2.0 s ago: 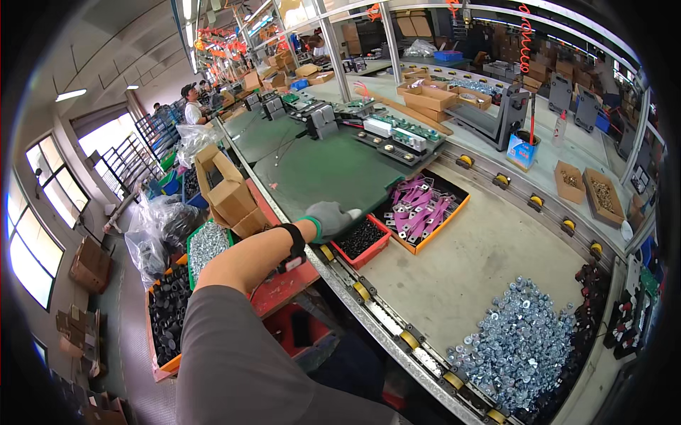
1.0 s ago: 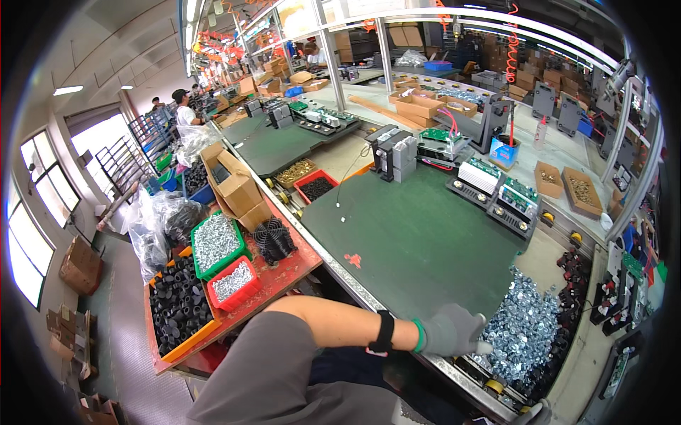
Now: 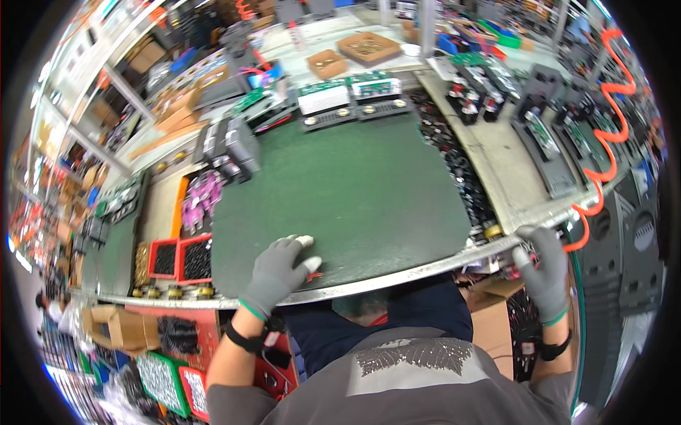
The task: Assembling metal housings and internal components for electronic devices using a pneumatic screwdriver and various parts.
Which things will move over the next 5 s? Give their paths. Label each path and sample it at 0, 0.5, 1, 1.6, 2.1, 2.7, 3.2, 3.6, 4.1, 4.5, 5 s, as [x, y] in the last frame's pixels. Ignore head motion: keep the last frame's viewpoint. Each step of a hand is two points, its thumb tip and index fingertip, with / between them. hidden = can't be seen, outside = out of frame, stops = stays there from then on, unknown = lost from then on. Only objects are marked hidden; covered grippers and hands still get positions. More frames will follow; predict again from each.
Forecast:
purple-sleeved metal strap: hidden hidden hidden hidden hidden [192, 202] [216, 193] [243, 183] [287, 168] [280, 133] [365, 65]
left hand: [313, 259]/[303, 240] [327, 272]/[312, 245] [325, 276]/[305, 250] [265, 262]/[263, 246] [174, 192]/[177, 199] [192, 198]/[191, 196] [193, 194]/[191, 189] unknown
right hand: [522, 256]/[524, 236] [573, 248]/[572, 226] [440, 190]/[438, 176] [449, 186]/[447, 182] [394, 173]/[392, 159] [415, 163]/[410, 154] [401, 174]/[398, 164] [390, 177]/[383, 168] [382, 170]/[377, 161] [382, 152]/[377, 144] [420, 95]/[416, 89]

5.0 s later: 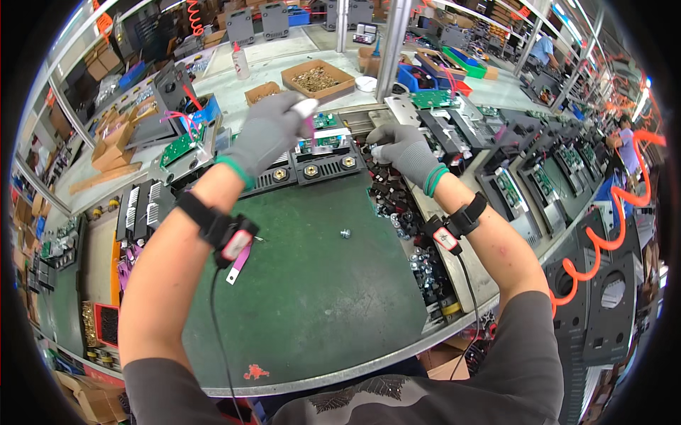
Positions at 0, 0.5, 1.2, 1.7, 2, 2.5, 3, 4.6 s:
purple-sleeved metal strap: [309, 123] [339, 142] [342, 144] [341, 144] [342, 144] [343, 145] [331, 146] [331, 146]
purple-sleeved metal strap: [240, 260] [240, 260] [240, 260] [240, 260] [240, 260] [240, 260] hidden [217, 223]
small silver bolt: [376, 152] [351, 159] [342, 172] [342, 163] [344, 161] [343, 165] stops
small silver bolt: [345, 234] [345, 234] [345, 234] [345, 234] [345, 234] [345, 234] hidden [327, 212]
left hand: [307, 108]/[307, 114] [338, 134]/[343, 135] [335, 142]/[339, 143] [331, 141]/[337, 141] [329, 143]/[337, 139] [332, 145]/[337, 142] [317, 203]/[305, 193] [242, 250]/[235, 231]
right hand: [374, 153]/[370, 144] [357, 160]/[355, 150] [349, 174]/[354, 166] [344, 174]/[357, 172] [352, 169]/[354, 160] [342, 173]/[355, 165] [355, 250]/[347, 230] [331, 220]/[321, 205]

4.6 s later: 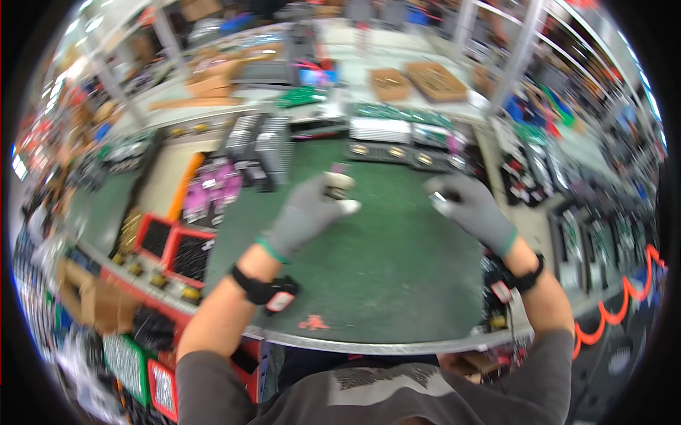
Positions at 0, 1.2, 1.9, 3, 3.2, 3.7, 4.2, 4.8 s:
purple-sleeved metal strap: [338, 172] [401, 134] [402, 133] [402, 132] [401, 131] [400, 132] [398, 129] [407, 137]
small silver bolt: [437, 198] [410, 151] [413, 152] [414, 154] [415, 154] [412, 153] [412, 152] hidden
left hand: [351, 205]/[347, 186] [406, 128]/[409, 129] [406, 128]/[412, 123] [405, 129]/[411, 124] [406, 129]/[411, 121] [405, 130]/[410, 123] [404, 129]/[405, 117] [376, 151]/[379, 138]
right hand: [439, 205]/[433, 190] [409, 151]/[413, 142] [413, 153]/[412, 142] [420, 155]/[416, 141] [426, 155]/[420, 142] [416, 149]/[417, 139] [417, 148]/[420, 140] [388, 183]/[402, 176]

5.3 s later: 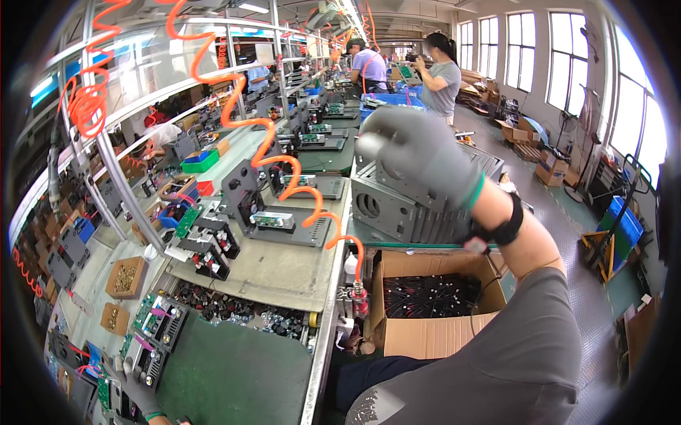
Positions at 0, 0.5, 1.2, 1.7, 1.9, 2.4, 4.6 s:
left hand: [126, 364]/[119, 355] [174, 408]/[169, 397] outside/[204, 422] [210, 421]/[202, 412] [210, 419]/[204, 412] [128, 361]/[117, 347] [131, 399]/[115, 380]
right hand: [367, 150]/[370, 137] [429, 138]/[434, 138] [423, 125]/[419, 134] [332, 233]/[325, 232] [311, 272]/[306, 267] [326, 270]/[327, 262] [419, 133]/[423, 137]

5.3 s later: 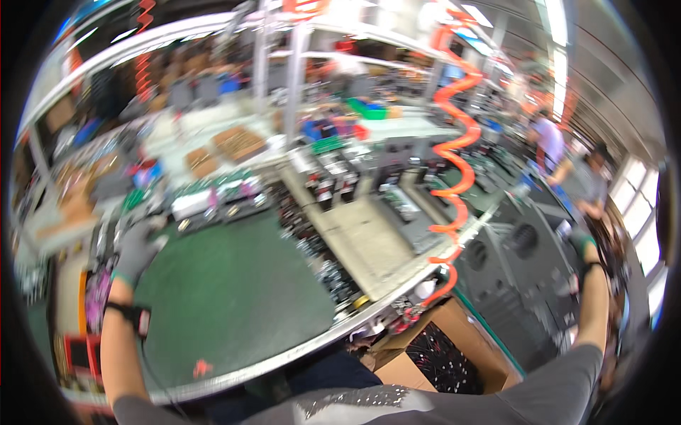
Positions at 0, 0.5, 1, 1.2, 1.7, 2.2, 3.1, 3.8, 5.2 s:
gray metal housing panel: [532, 239] [583, 243] [584, 59] [144, 118] [143, 307] [188, 346] [198, 338] stops
gray metal housing panel: [541, 234] [590, 234] [590, 73] [246, 113] [242, 296] [268, 308] [250, 315] [247, 307] [247, 307]
left hand: [160, 244]/[157, 228] [167, 271]/[166, 256] [140, 239]/[158, 230] [101, 240]/[142, 240] [49, 326]/[81, 314] [163, 384]/[151, 369] [180, 382]/[161, 370] unknown
right hand: [570, 238]/[570, 235] [592, 221]/[587, 226] [616, 109]/[618, 76] [357, 167]/[320, 87] [266, 291]/[236, 281] [287, 300]/[278, 299] [251, 388]/[227, 361] [261, 375]/[231, 348] [258, 382]/[228, 355]

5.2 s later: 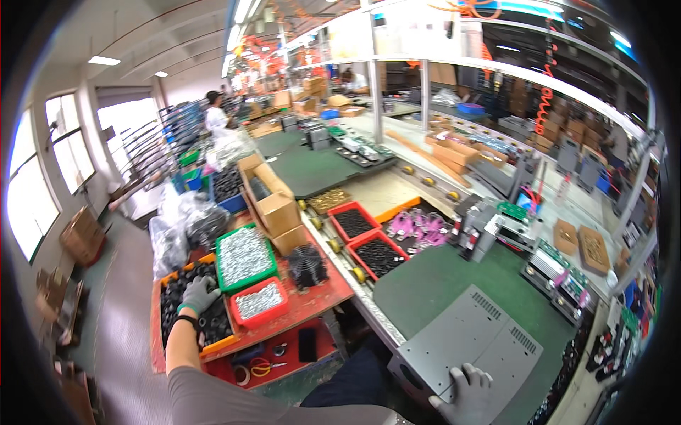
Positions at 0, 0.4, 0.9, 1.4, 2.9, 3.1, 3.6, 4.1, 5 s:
left hand: [219, 293]/[210, 286] [218, 293]/[209, 286] [213, 296]/[206, 289] [219, 299]/[209, 295] [217, 298]/[206, 292] [213, 297]/[203, 292] [215, 301]/[206, 294] [210, 300]/[207, 290] [202, 284]/[195, 278]
right hand: [434, 400]/[456, 369] [435, 399]/[457, 369] [436, 398]/[458, 369] [437, 398]/[458, 369] [431, 401]/[456, 373] [431, 401]/[455, 373] [429, 398]/[452, 372] [429, 396]/[450, 370] [444, 422]/[466, 390]

